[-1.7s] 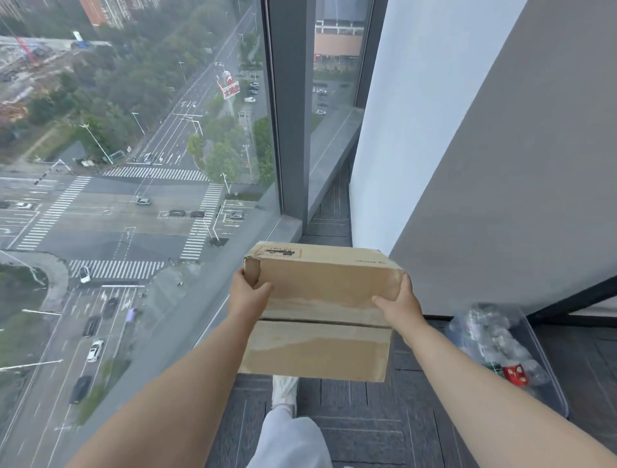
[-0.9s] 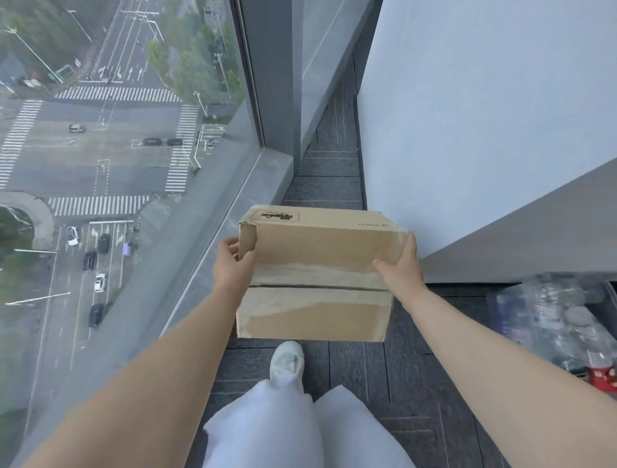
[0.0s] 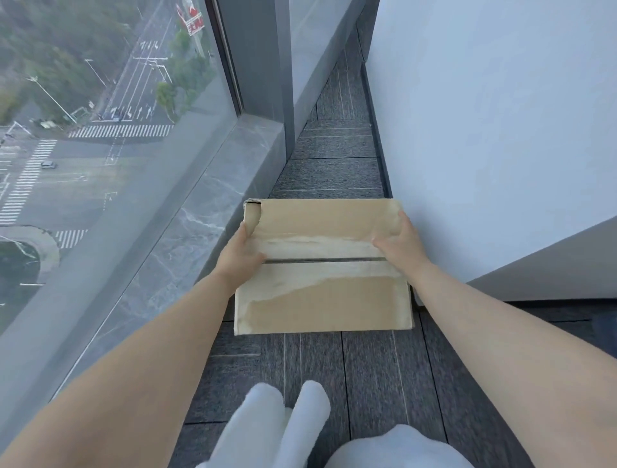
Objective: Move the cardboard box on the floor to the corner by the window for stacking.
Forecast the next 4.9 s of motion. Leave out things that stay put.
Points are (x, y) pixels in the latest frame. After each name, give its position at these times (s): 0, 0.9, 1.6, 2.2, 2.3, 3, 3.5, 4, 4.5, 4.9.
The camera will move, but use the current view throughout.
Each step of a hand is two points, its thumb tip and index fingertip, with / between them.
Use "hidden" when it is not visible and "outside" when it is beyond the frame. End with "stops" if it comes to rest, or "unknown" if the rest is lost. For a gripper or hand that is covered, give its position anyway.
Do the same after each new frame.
cardboard box with torn corner: (323, 264) (324, 248) (337, 218) (348, 177) (348, 174) (364, 138) (364, 138) (364, 138) (364, 138) hidden
left hand: (261, 252)/(244, 220) (289, 288)/(266, 289) (304, 263)/(268, 241) (305, 206)/(304, 209) (304, 201)/(304, 205) (329, 201)/(331, 211) unknown
right hand: (374, 240)/(397, 211) (340, 302)/(357, 302) (386, 278)/(392, 250) (369, 223)/(387, 205) (368, 216)/(384, 202) (418, 213)/(405, 207) unknown

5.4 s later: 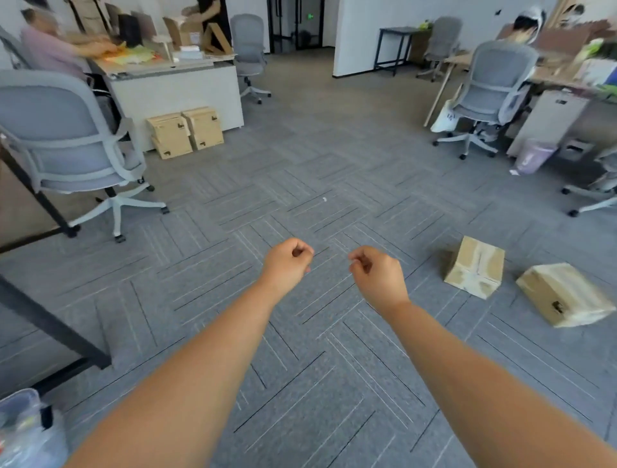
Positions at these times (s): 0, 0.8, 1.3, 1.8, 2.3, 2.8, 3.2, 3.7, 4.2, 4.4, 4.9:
cardboard box with pale tape strip: (475, 267) (475, 267) (475, 267) (475, 267) (475, 267) (475, 267) (475, 267) (475, 267) (476, 268) (476, 268) (493, 261)
left hand: (308, 251)/(314, 257) (442, 165)/(442, 167) (450, 134)/(450, 135) (489, 125)/(491, 124) (533, 129)/(532, 131) (560, 136)/(557, 137) (538, 167)/(535, 167) (496, 222)/(494, 225) (471, 248)/(480, 249) (470, 249)/(481, 248) (488, 239)/(501, 237)
right hand: (358, 263)/(349, 261) (474, 188)/(467, 186) (475, 153)/(469, 152) (507, 140)/(502, 140) (541, 146)/(539, 146) (556, 146)/(556, 147) (534, 173)/(535, 173) (491, 232)/(493, 233) (462, 260)/(473, 268) (461, 260)/(473, 270) (479, 252)/(488, 261)

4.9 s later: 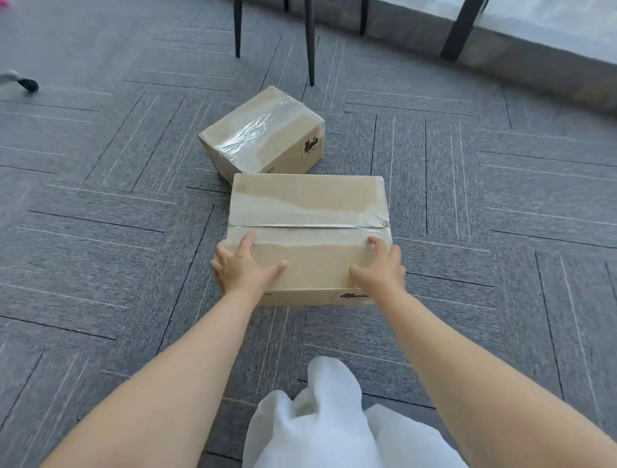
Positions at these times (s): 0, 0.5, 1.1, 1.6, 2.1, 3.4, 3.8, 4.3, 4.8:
cardboard box with pale tape strip: (309, 236) (400, 16) hidden hidden hidden hidden hidden hidden hidden
left hand: (283, 259)/(251, 231) outside unknown
right hand: (354, 267)/(369, 240) (580, 25)/outside unknown

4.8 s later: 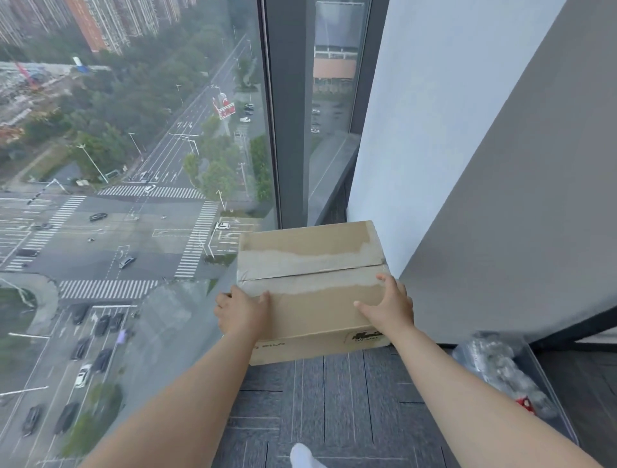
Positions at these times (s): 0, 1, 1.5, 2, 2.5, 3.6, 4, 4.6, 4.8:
cardboard box with pale tape strip: (312, 287) (311, 252) (307, 264) (309, 269) (320, 266) (333, 260) (333, 257) (332, 255) (332, 250)
left hand: (265, 291)/(237, 293) (283, 258)/(266, 251) (286, 266)/(273, 262) (283, 274)/(273, 271) (306, 279)/(291, 275) (306, 272)/(306, 275) (307, 270)/(305, 268) (307, 266)/(305, 261) (315, 247)/(317, 246)
right hand: (357, 300)/(376, 276) (336, 262)/(344, 253) (329, 264)/(334, 257) (328, 274)/(337, 268) (311, 297)/(317, 276) (349, 281)/(351, 272) (347, 278)/(349, 269) (346, 272)/(344, 266) (343, 255)/(340, 253)

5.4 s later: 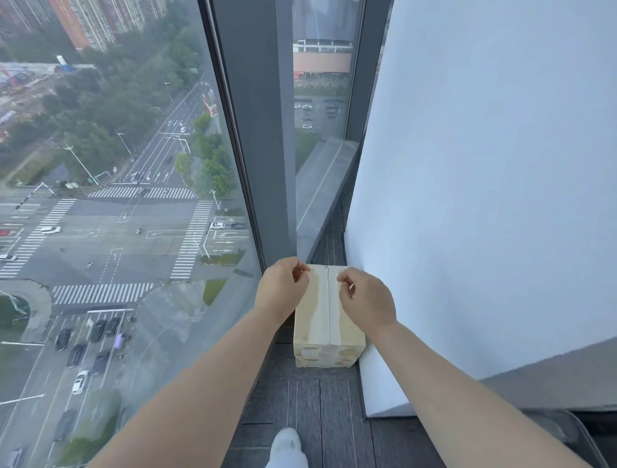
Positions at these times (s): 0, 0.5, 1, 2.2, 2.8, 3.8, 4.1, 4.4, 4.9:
left hand: (302, 272)/(307, 271) (338, 302)/(345, 300) outside unknown
right hand: (347, 282)/(339, 279) (404, 324)/(393, 318) outside unknown

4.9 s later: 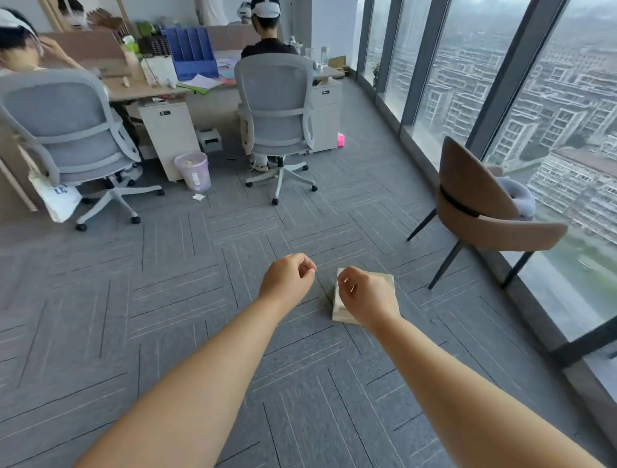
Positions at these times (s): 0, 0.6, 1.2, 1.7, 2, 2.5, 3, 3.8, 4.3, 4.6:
cardboard box with shiny clear tape: (362, 297) (362, 297) (362, 297) (362, 297) (362, 296) (362, 297) (370, 257) (447, 168) (585, 213) outside
left hand: (308, 268)/(312, 271) (354, 208)/(355, 211) (364, 224)/(366, 225) (355, 273)/(354, 270) (350, 287)/(347, 277) (353, 291)/(345, 280) (360, 249)/(352, 237) (427, 152)/(420, 135) (560, 186)/(556, 163) outside
right hand: (344, 282)/(340, 281) (380, 216)/(376, 216) (386, 230)/(384, 230) (376, 278)/(379, 273) (372, 289)/(381, 281) (372, 299)/(389, 291) (380, 259)/(398, 252) (457, 169)/(492, 160) (599, 219)/outside outside

